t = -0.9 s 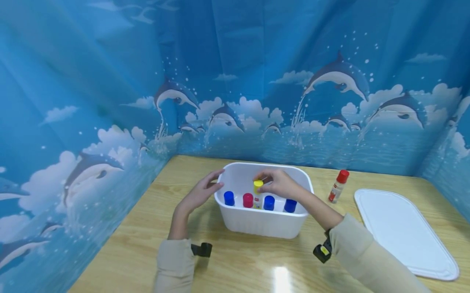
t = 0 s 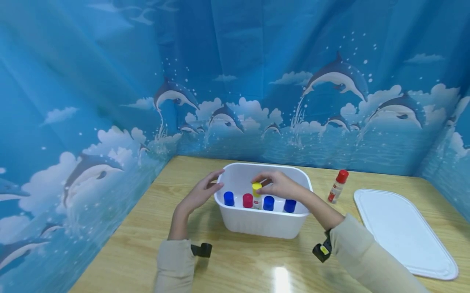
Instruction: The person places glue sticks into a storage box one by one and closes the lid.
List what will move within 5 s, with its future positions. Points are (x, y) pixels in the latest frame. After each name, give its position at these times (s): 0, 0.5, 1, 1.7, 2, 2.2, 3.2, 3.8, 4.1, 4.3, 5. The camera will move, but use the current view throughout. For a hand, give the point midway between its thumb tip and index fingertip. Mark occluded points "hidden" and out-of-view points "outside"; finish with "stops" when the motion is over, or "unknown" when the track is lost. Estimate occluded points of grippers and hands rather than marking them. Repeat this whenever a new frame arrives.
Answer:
red-capped glue stick: (338, 186) (338, 186) (338, 186) (338, 186) (337, 186) (337, 183) (321, 161) (292, 166) (282, 173) (280, 177) (277, 192)
right hand: (253, 187) (276, 178) (329, 164) (341, 172) (341, 172) (341, 167) (325, 140) (293, 147) (283, 156) (280, 161) (276, 180)

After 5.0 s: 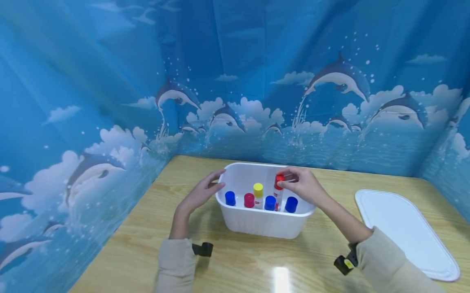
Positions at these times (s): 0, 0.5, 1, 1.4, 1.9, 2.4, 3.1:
right hand: (277, 180) (275, 187) (275, 188) (275, 187) (306, 179) (395, 205) (450, 248)

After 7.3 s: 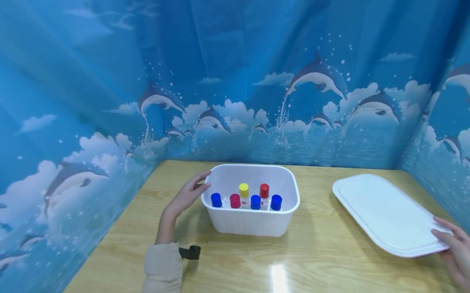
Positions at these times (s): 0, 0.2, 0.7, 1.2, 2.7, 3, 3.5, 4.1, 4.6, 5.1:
white plastic box lid: (389, 214) (387, 208) (376, 185) (348, 173) (277, 173) (263, 167) (257, 166) (254, 155) (255, 151) (257, 164)
left hand: (209, 177) (205, 174) (210, 156) (242, 150) (227, 164) (217, 163) (210, 160) (205, 160) stops
right hand: (435, 223) (433, 214) (424, 182) (391, 160) (319, 159) (313, 164) (305, 162) (303, 155) (306, 153) (306, 157)

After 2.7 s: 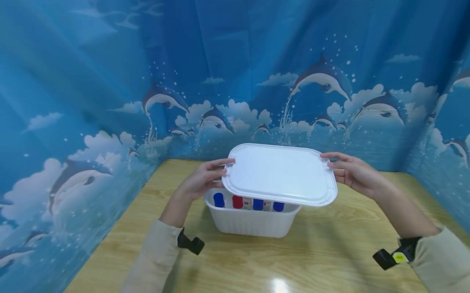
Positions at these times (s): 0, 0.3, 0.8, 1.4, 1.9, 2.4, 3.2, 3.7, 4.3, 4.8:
white plastic box lid: (281, 174) (267, 168) (261, 167) (257, 156) (258, 151) (260, 165) (255, 184) (254, 186) (253, 187) hidden
left hand: (230, 165) (220, 163) (213, 160) (208, 160) (207, 159) (209, 160) (215, 173) stops
right hand: (324, 160) (317, 165) (309, 163) (307, 156) (311, 154) (310, 158) (291, 182) stops

